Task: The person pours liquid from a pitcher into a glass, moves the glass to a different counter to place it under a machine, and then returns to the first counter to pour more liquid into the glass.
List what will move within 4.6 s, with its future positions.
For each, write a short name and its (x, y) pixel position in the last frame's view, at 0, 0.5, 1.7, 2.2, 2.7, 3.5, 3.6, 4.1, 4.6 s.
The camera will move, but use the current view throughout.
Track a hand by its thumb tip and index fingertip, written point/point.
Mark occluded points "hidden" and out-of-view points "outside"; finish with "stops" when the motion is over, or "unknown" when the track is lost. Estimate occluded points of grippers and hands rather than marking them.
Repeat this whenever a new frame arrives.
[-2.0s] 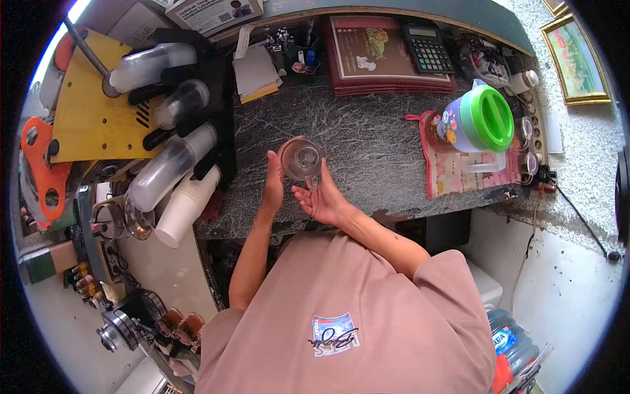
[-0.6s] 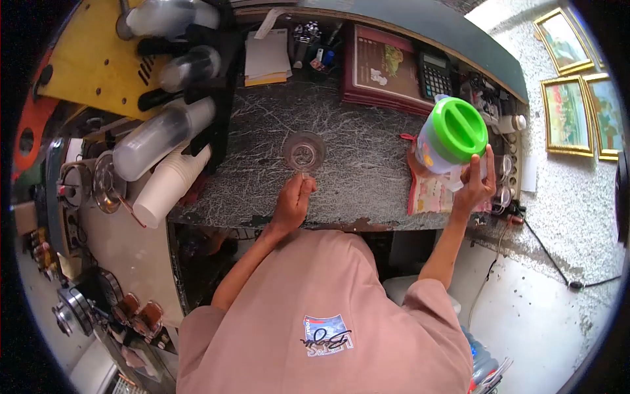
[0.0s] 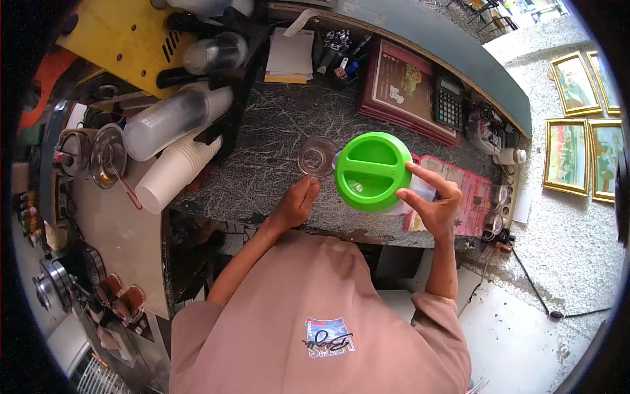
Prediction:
plastic pitcher with green lid: (376, 175) (379, 167) (390, 166) (391, 166) (391, 164) (390, 165) (387, 166) (394, 177) (455, 185)
right hand: (397, 192)/(408, 163) (390, 187)/(396, 153) (398, 188)/(402, 147) (398, 189)/(404, 147) (399, 188)/(404, 146) (399, 189)/(405, 148) (397, 188)/(405, 148) (421, 193)/(432, 172) (485, 225)/(488, 211)

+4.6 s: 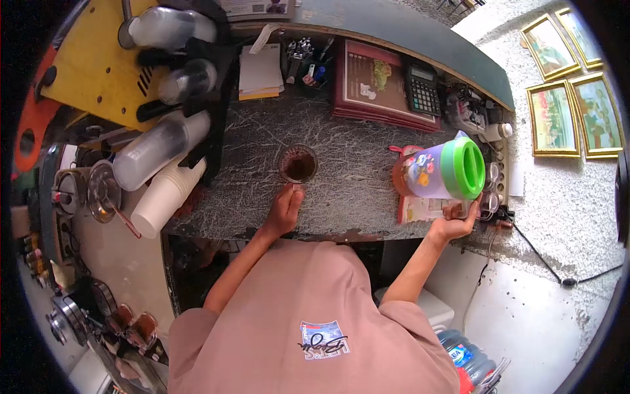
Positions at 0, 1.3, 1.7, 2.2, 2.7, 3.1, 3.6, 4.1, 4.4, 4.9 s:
clear glass mug: (298, 164) (296, 163) (269, 147) (242, 126) stops
clear glass mug: (488, 204) (488, 204) (488, 204) (488, 204) (488, 204) (488, 204) (489, 212) (406, 243) (337, 204) (311, 181)
left hand: (299, 193)/(301, 198) (294, 189)/(296, 193) (264, 169)/(271, 175) (239, 147)/(247, 158) (241, 160)/(244, 153) (278, 193)/(278, 190) (302, 211)/(303, 208) (331, 228)/(333, 207) (347, 234)/(340, 180) (318, 199)/(307, 160)
right hand: (476, 204)/(477, 190) (302, 183)/(309, 157) (278, 165)/(285, 138) (258, 148)/(264, 122) (368, 218)/(367, 217) (480, 211)/(498, 224) (482, 206)/(495, 214) (432, 252)/(416, 234) (362, 186)/(326, 183) (328, 191)/(306, 207)

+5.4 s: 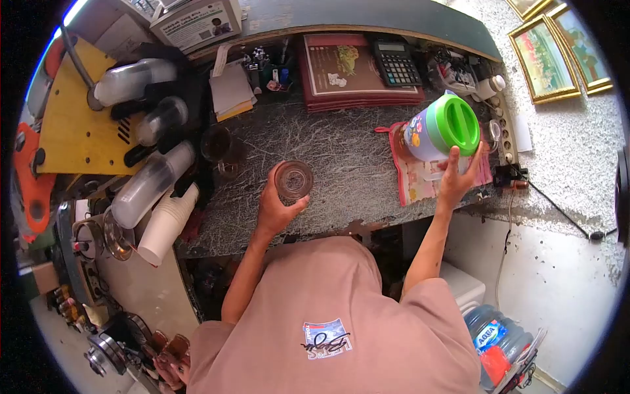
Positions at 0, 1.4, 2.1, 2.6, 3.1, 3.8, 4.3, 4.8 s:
plastic pitcher with green lid: (439, 130) (355, 174) (343, 175) (343, 173) (341, 170) stops
clear glass mug: (293, 181) (286, 183) (280, 184) stops
left hand: (304, 197)/(285, 163) (304, 212)/(298, 205) stops
right hand: (454, 146)/(476, 143) (350, 204)/(349, 147) (334, 204)/(331, 151) (333, 201)/(329, 148) (327, 201)/(321, 145) stops

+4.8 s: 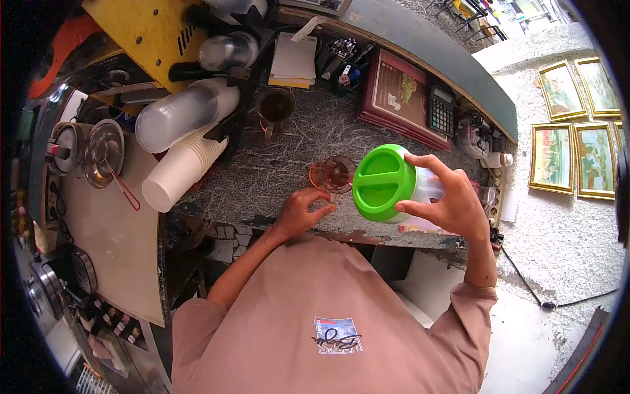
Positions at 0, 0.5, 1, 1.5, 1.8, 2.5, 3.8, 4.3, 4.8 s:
plastic pitcher with green lid: (396, 185) (395, 186) (392, 198) (450, 192) stops
clear glass mug: (334, 175) (335, 174) (341, 175) (353, 176) (354, 176) (355, 181) (110, 312) (104, 328) (93, 327)
left hand: (332, 208)/(326, 201) (331, 210)/(326, 199) (332, 210)/(326, 198) (332, 210)/(328, 200) (332, 209)/(327, 199) (332, 209)/(331, 203) (149, 298)/(146, 304) (133, 311)/(136, 315) (117, 311)/(121, 316)
right hand: (400, 208)/(410, 160) (401, 209)/(410, 160) (417, 214)/(427, 182) (479, 217)/(482, 205) (481, 217)/(485, 208) (331, 189)/(344, 156) (145, 288)/(128, 272) (133, 308)/(116, 296) (120, 307)/(105, 297)

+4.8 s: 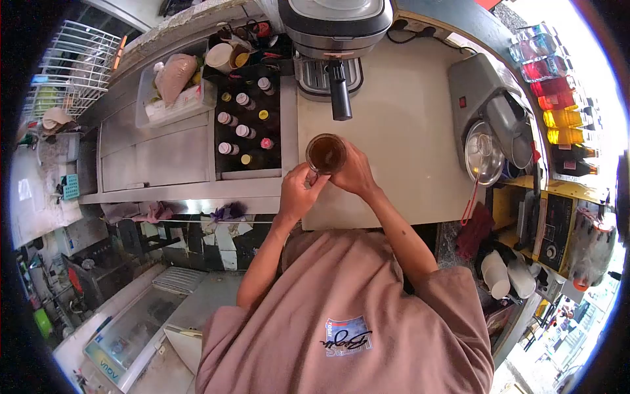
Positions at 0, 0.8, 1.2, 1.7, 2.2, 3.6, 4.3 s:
clear glass mug: (326, 155) (318, 121) stops
left hand: (328, 175)/(317, 178) (316, 145)/(305, 139) (308, 147)/(300, 136) (303, 146)/(300, 136) (309, 144)/(301, 142) (417, 242)/(421, 239) (480, 301)/(488, 287)
right hand: (321, 168)/(329, 138) (312, 139)/(317, 122) (318, 142)/(328, 125) (317, 143)/(330, 123) (314, 143)/(330, 118) (457, 286)/(458, 285) (482, 284)/(490, 280)

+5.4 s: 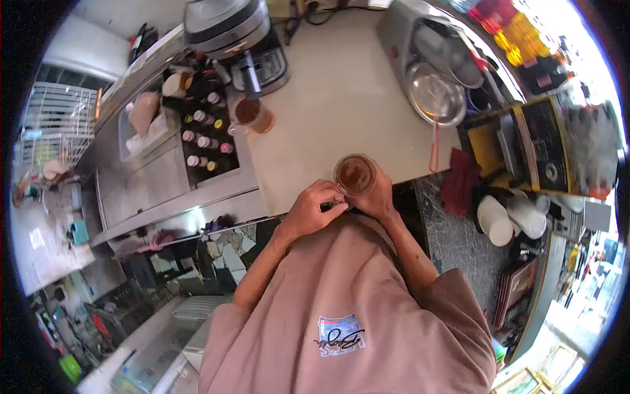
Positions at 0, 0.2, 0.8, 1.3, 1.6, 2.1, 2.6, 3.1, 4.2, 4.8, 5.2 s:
clear glass mug: (355, 174) (317, 161) (276, 160) (274, 160) (275, 160) (275, 159) (276, 159) (279, 159) (271, 161) stops
left hand: (344, 207)/(339, 202) (312, 198)/(308, 194) (278, 193)/(273, 189) (276, 188)/(273, 187) (277, 187)/(274, 186) (273, 180)/(272, 176) (275, 177)/(274, 177) (285, 182)/(279, 178) (260, 181)/(245, 174) (391, 206)/(385, 201) (459, 259)/(457, 254)
right hand: (341, 186)/(356, 157) (307, 178)/(316, 146) (275, 178)/(278, 143) (274, 177)/(276, 144) (274, 178)/(277, 144) (273, 177)/(277, 143) (275, 175)/(275, 144) (285, 177)/(276, 147) (279, 175)/(283, 141) (426, 215)/(417, 209) (473, 307)/(467, 300)

